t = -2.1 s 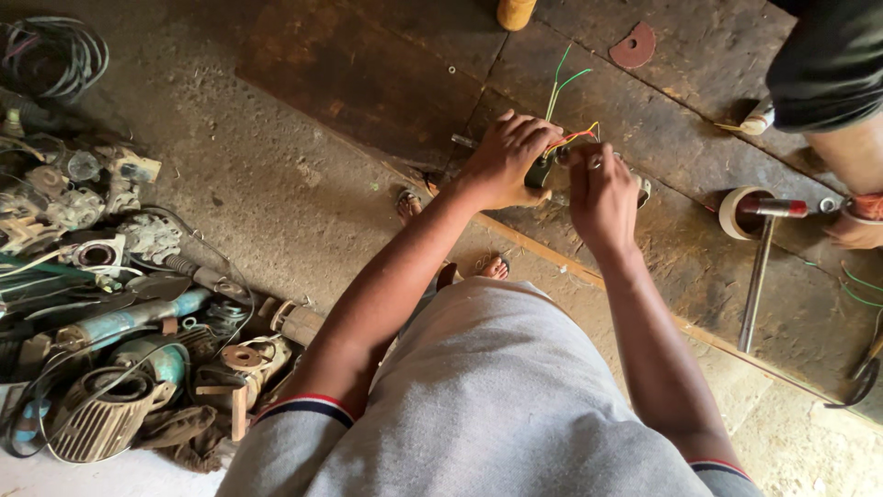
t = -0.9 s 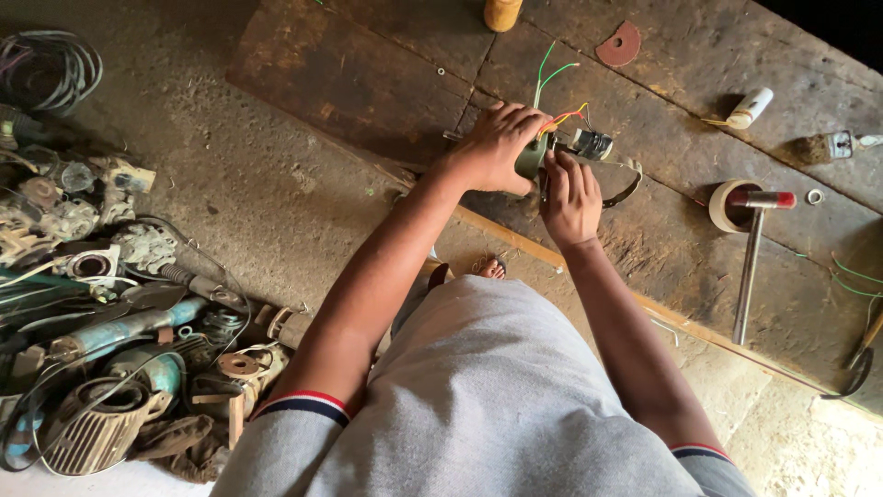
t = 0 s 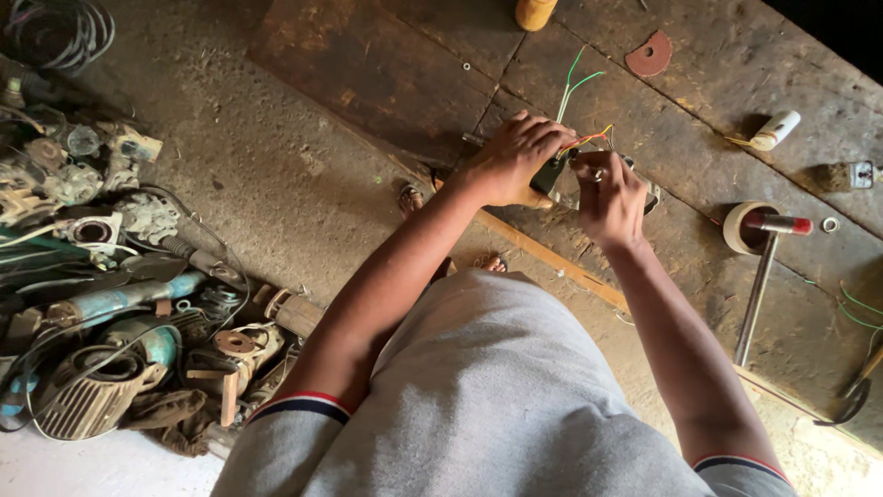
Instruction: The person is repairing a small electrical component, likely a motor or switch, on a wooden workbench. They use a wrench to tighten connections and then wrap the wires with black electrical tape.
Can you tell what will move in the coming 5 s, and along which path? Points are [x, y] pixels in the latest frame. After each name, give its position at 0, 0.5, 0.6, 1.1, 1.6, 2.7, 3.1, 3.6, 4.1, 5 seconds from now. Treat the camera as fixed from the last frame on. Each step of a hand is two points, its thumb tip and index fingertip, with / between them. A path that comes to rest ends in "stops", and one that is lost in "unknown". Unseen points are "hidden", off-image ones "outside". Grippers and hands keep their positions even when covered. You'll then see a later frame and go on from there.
green electric motor with wires and bracket: [546, 171] [539, 170] [526, 173] [513, 166] [499, 163] [552, 161] [559, 165] [551, 176] [558, 195] [558, 191]
small steel wrench: [597, 175] [584, 180] [583, 195] [638, 214] [648, 181] hidden hidden hidden hidden hidden
left hand: [548, 204]/[570, 132] [542, 199]/[567, 127] [530, 206]/[556, 130] [512, 152]/[508, 102] [496, 192]/[491, 105] [565, 172]/[586, 130] [573, 185]/[580, 142] [568, 191]/[574, 152] [576, 205]/[581, 160] [568, 197]/[575, 152]
right hand: [585, 164]/[586, 160] [578, 170]/[582, 158] [569, 186]/[571, 172] [629, 200]/[631, 203] [628, 183]/[615, 190] [617, 177]/[634, 171] [578, 156]/[584, 147] [566, 158]/[573, 147] [561, 158]/[567, 153] [570, 163]/[570, 162]

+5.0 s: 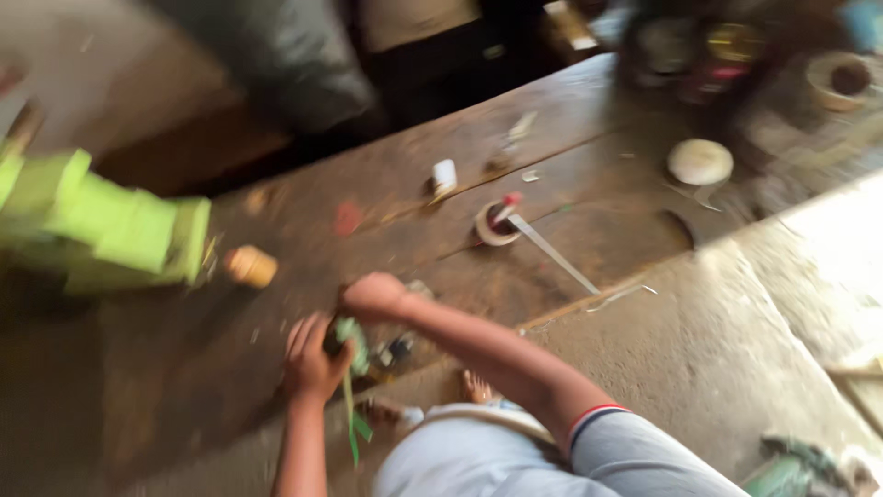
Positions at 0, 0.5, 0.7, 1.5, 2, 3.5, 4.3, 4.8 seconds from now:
green electric motor with wires and bracket: [345, 342] [327, 341] [320, 341] [326, 348] [320, 347] [326, 347] [332, 345] [327, 351]
small steel wrench: hidden [334, 311] [327, 310] [348, 304] [338, 306] [342, 261] [344, 283] [365, 314]
left hand: [353, 338]/[327, 315] [342, 334]/[316, 314] [337, 342]/[312, 323] [340, 344]/[315, 324] [336, 345]/[313, 326] [344, 342]/[319, 318] [351, 343]/[320, 319] [345, 347]/[314, 323]
right hand: [352, 312]/[356, 309] [340, 314]/[335, 302] [331, 313]/[331, 304] [341, 315]/[337, 306] [335, 313]/[334, 303] [341, 265]/[340, 265] [343, 300]/[349, 300] [344, 312]/[342, 315]

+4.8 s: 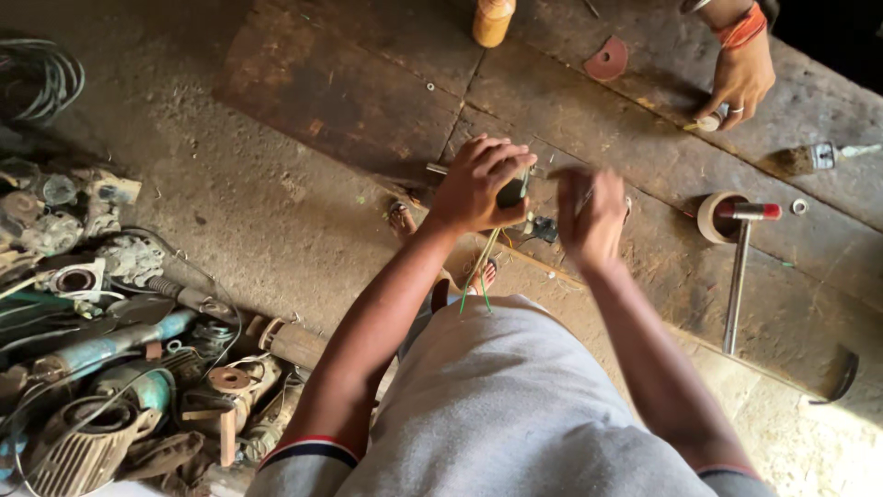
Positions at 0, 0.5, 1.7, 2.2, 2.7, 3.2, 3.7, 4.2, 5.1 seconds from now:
small steel wrench: [582, 202] hidden hidden [545, 183] [566, 180] [556, 194] [554, 186] [548, 201] [569, 188]
right hand: [568, 178]/[561, 178] [529, 205]/[532, 187] [540, 190]/[541, 181] [536, 177]/[541, 171] [550, 172]/[548, 175] [541, 184]/[542, 178] [541, 177]/[542, 176] [537, 192]/[538, 183] [529, 202]/[534, 188]

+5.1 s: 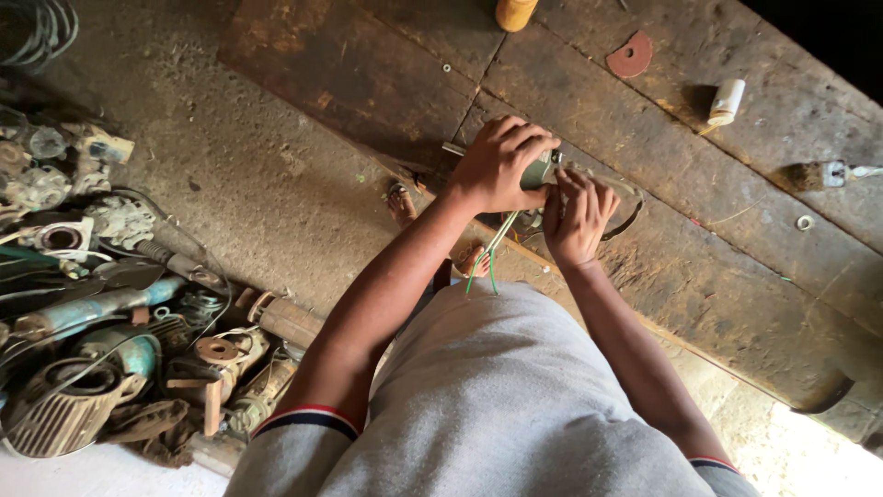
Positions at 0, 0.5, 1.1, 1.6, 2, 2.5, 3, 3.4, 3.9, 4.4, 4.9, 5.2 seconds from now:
green electric motor with wires and bracket: [533, 173] [531, 174] [529, 176] [527, 181] [528, 183] [526, 184] [501, 153] [502, 137] [504, 144] [522, 166] [532, 172] [527, 159]
small steel wrench: [595, 173] [607, 166] [581, 134] [577, 128] [581, 131] [590, 133] [660, 191] [640, 209] [646, 210] [658, 215] stops
left hand: [547, 190]/[553, 141] [548, 190]/[557, 143] [549, 191]/[558, 144] [550, 190]/[563, 145] [549, 189]/[561, 143] [551, 194]/[561, 146] [504, 128]/[504, 102] [463, 135]/[471, 120] [456, 144]/[453, 148] [480, 151]/[483, 145] [486, 190]/[520, 128] [521, 198]/[525, 112]
right hand: [553, 185]/[560, 171] [594, 154]/[592, 156] [584, 125]/[582, 134] [586, 112]/[577, 138] [588, 106]/[577, 137] [600, 107]/[584, 139] [670, 175]/[671, 189] [648, 217]/[652, 221] [651, 218]/[656, 225] [655, 226]/[657, 237] [658, 234]/[661, 242] [656, 226]/[658, 234]

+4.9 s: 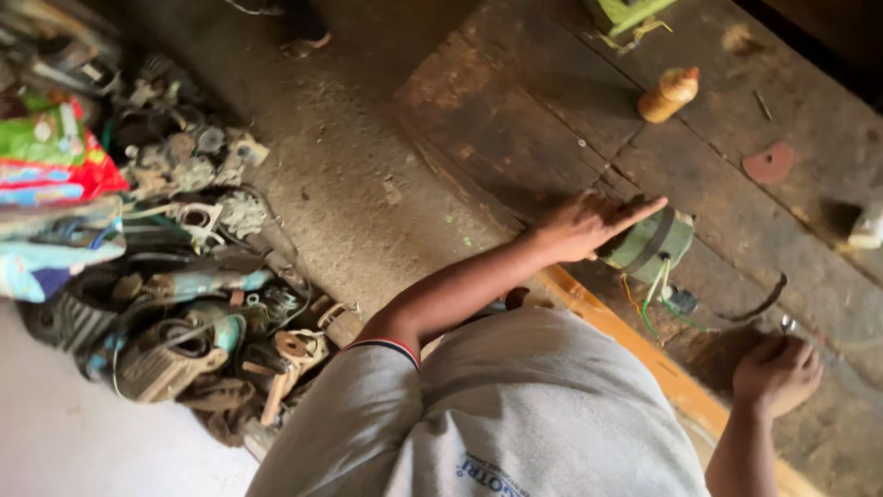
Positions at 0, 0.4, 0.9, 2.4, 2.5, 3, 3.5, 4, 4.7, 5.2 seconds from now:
green electric motor with wires and bracket: [648, 243] [651, 229] [616, 222] [612, 203] stops
small steel wrench: [786, 326] [782, 325] [759, 322] [741, 324] stops
left hand: [603, 246]/[658, 194] [642, 261]/[664, 182] [638, 213]/[636, 169] [655, 279]/[664, 277] [653, 277]/[664, 279] [645, 279]/[643, 272] [649, 263]/[655, 253] [640, 264]/[654, 260] [641, 262]/[661, 269] [636, 269]/[656, 270]
right hand: [782, 340]/[783, 350] [780, 330]/[781, 340] [774, 324]/[783, 327] [734, 316]/[735, 312] [695, 302]/[687, 309] [687, 283]/[670, 272] [646, 302]/[639, 292] [637, 293]/[636, 277] [645, 292]/[662, 286] [646, 291]/[659, 287]

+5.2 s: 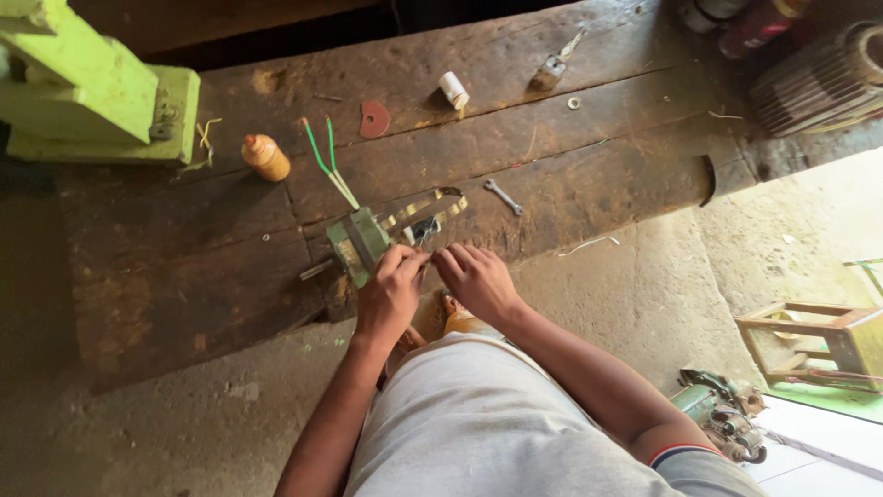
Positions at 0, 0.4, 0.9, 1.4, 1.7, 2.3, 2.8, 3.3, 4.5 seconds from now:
left hand: [419, 272]/[427, 258] [414, 272]/[427, 258] [419, 263]/[414, 260] [419, 262]/[414, 253] [418, 263]/[413, 251] [419, 265]/[422, 247] [420, 264]/[421, 248] [417, 265]/[419, 247] [395, 249]/[403, 242]
right hand: [442, 271]/[442, 261] [448, 261]/[445, 270] [438, 275]/[432, 260] [430, 260]/[425, 253] [434, 257]/[421, 245] [440, 243]/[437, 258] [440, 248]/[445, 256] [438, 253]/[441, 250] [436, 263]/[418, 258]

